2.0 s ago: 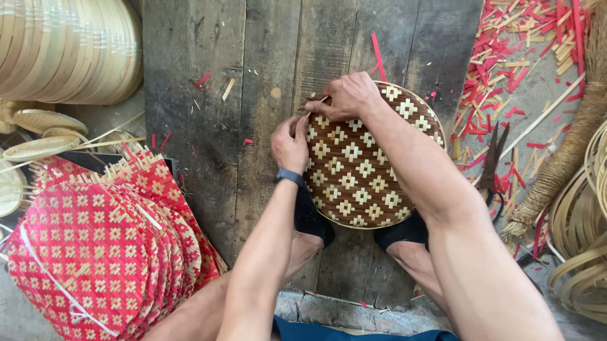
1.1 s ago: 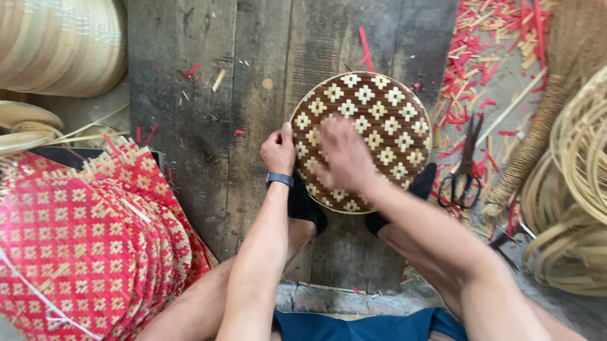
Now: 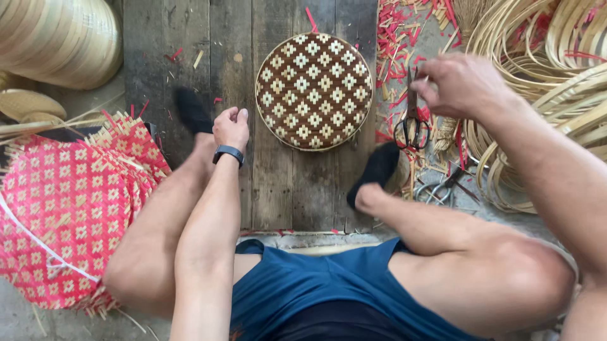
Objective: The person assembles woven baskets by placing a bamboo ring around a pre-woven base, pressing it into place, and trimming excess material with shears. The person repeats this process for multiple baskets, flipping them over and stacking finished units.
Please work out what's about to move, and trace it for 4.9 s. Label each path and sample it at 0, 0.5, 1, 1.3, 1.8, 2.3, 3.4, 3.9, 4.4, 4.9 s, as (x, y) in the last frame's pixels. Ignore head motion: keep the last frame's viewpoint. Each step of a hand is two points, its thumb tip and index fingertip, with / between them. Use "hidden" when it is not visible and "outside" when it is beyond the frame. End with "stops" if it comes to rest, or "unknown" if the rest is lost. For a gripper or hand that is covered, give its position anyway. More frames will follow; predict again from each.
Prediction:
brown patterned woven basket with bamboo rim: (314, 92) (314, 115) (336, 68) (337, 92) (338, 84) (348, 85) (334, 97) (328, 102) (322, 109) (319, 107)
round wooden mold with handle blocks: hidden hidden (334, 74) (336, 99) (336, 96) (344, 98) (330, 106) (325, 111) (320, 118) (318, 118)
large black iron shears: (412, 112) (412, 112) (412, 112) (412, 112) (412, 112) (412, 112) (379, 94) (424, 58) (391, 104) (361, 85)
left hand: (244, 113)/(236, 113) (257, 110)/(256, 118) (257, 76)/(267, 79) (277, 97)/(275, 93) (317, 106)/(300, 74) (324, 112)/(306, 84) (343, 143)/(347, 114) (318, 145)/(335, 127) (304, 142)/(320, 136) (281, 135)/(290, 106)
right hand: (411, 90)/(420, 82) (364, 103)/(371, 109) (426, 57)/(399, 52) (399, 92)/(388, 91) (353, 97)/(371, 65) (365, 98)/(378, 70) (371, 108)/(370, 117) (403, 79)/(398, 93) (384, 112)/(395, 121) (352, 88)/(358, 102)

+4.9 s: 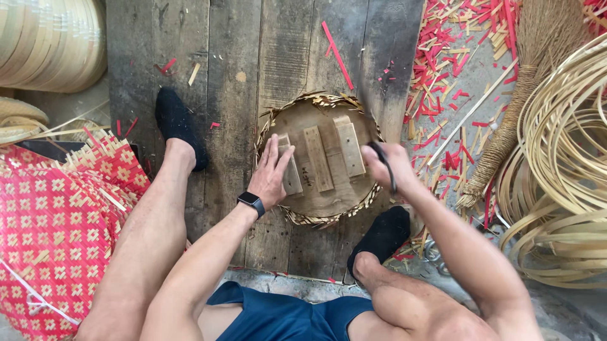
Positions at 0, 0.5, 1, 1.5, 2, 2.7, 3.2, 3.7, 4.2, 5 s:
large black iron shears: (376, 142) (372, 125) (389, 105) (347, 129) (410, 157) (396, 139) (390, 129) (388, 124) (403, 135) (394, 133)
left hand: (275, 178)/(287, 144) (303, 175)/(275, 144) (286, 157)/(292, 125) (338, 199)/(334, 164) (338, 197)/(335, 162) (327, 203)/(342, 169) (321, 200)/(344, 172) (315, 197)/(343, 176) (307, 200)/(339, 181) (336, 155)/(304, 142)
right hand: (364, 146)/(369, 160) (363, 127)/(365, 140) (374, 137)/(387, 147) (341, 136)/(363, 147) (406, 174)/(427, 173) (406, 160)/(424, 151) (403, 145)/(418, 140) (402, 143)/(417, 137) (412, 162)/(419, 153) (407, 152)/(424, 141)

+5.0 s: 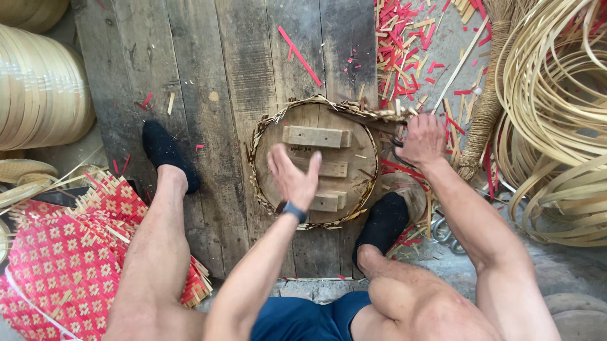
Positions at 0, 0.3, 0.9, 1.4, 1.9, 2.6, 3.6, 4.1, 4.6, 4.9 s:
large black iron shears: (379, 124) (375, 123) (385, 128) (381, 125) (378, 125) (387, 135) (379, 123) (380, 123) (376, 122) (358, 116)
left hand: (322, 156)/(290, 148) (332, 125)/(282, 145) (347, 141)/(293, 139) (352, 151)/(301, 135) (358, 163)/(310, 133) (362, 163)/(313, 133) (356, 185)/(329, 137) (351, 196)/(339, 146) (341, 201)/(344, 154) (338, 204)/(344, 156)
right hand: (396, 140)/(411, 127) (396, 129)/(406, 126) (399, 132)/(409, 126) (399, 132)/(410, 127) (397, 134)/(405, 126) (408, 147)/(419, 149) (400, 129)/(409, 125) (396, 131)/(409, 122) (397, 130)/(408, 126) (379, 124)/(390, 117)

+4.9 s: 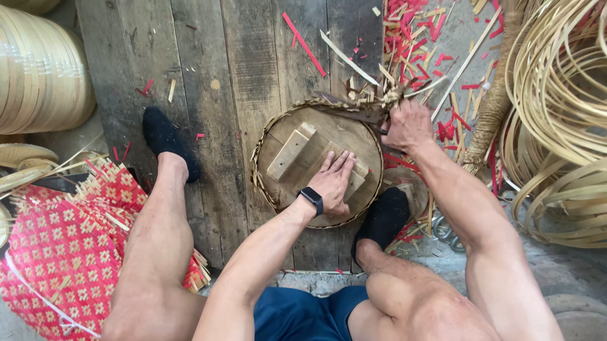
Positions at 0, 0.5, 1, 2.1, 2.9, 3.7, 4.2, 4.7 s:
large black iron shears: (368, 115) (365, 112) (383, 117) (371, 119) (375, 119) (361, 115) stops
left hand: (343, 206)/(351, 158) (331, 211)/(352, 169) (310, 146)/(269, 160) (346, 140)/(286, 140) (356, 155)/(299, 129) (358, 169)/(313, 127) (357, 182)/(325, 129) (351, 195)/(338, 137)
right hand: (390, 124)/(401, 117) (389, 125)/(402, 113) (407, 134)/(418, 112) (397, 129)/(408, 119) (399, 128)/(407, 125) (384, 124)/(398, 115) (385, 121)/(397, 110) (387, 124)/(400, 110)

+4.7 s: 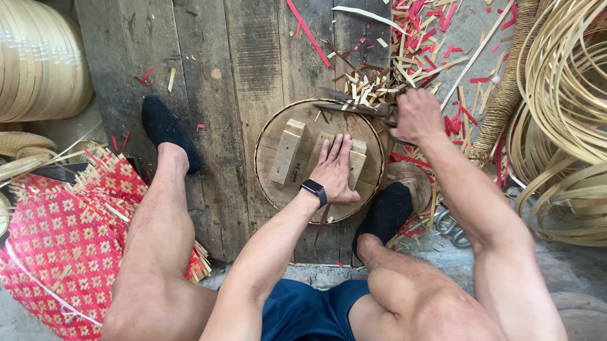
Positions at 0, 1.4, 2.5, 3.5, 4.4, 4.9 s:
brown patterned woven basket with bamboo rim: (320, 161) (323, 167) (318, 160) (325, 143) (265, 334) (260, 190)
round wooden mold with handle blocks: (320, 162) (318, 171) (323, 158) (326, 136) (331, 179) (352, 188)
large black iron shears: (372, 110) (457, 104) stops
left hand: (357, 195)/(346, 136) (347, 117)/(342, 105) (262, 155)/(258, 162) (315, 199)/(309, 198) (285, 226)/(256, 179) (208, 157)/(220, 134)
right hand: (395, 123)/(409, 109) (373, 161)/(382, 160) (381, 158)/(390, 155) (387, 158)/(395, 153) (345, 170)/(345, 141) (383, 205)/(374, 179)

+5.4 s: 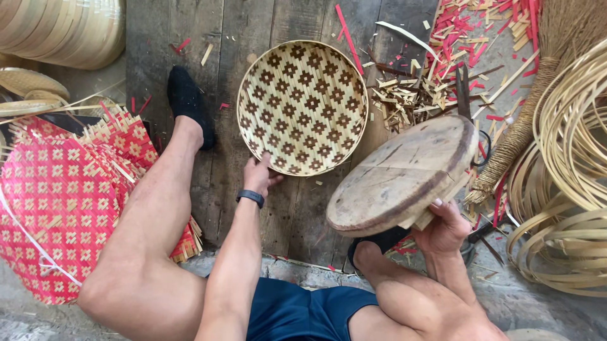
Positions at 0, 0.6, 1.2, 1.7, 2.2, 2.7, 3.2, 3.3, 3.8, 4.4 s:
brown patterned woven basket with bamboo rim: (303, 108) outside outside outside outside outside outside outside hidden hidden
round wooden mold with handle blocks: (403, 176) (404, 179) (394, 157) (384, 129) (384, 123) (377, 125) (384, 120) (381, 122) (376, 121) (376, 122)
round red patterned woven mat: (52, 220) (52, 220) (52, 220) (52, 220) (52, 220) (135, 159) (140, 151) (140, 154) (132, 154) (129, 151)
left hand: (264, 154)/(267, 154) (337, 37)/(325, 27) (128, 189)/(90, 183) (139, 224)/(120, 227) outside (146, 238)/(128, 219) (198, 202)/(170, 181) (199, 202)/(170, 181) (161, 188)/(161, 190) (98, 194)/(100, 198)
right hand: (440, 202)/(427, 177) (444, 204)/(430, 175) (459, 185)/(437, 155) (446, 174)/(424, 150) (440, 170)/(418, 156) (432, 169)/(408, 160) (437, 167)/(414, 160) (436, 167)/(412, 161) (431, 164)/(408, 164) (431, 166)/(408, 167)

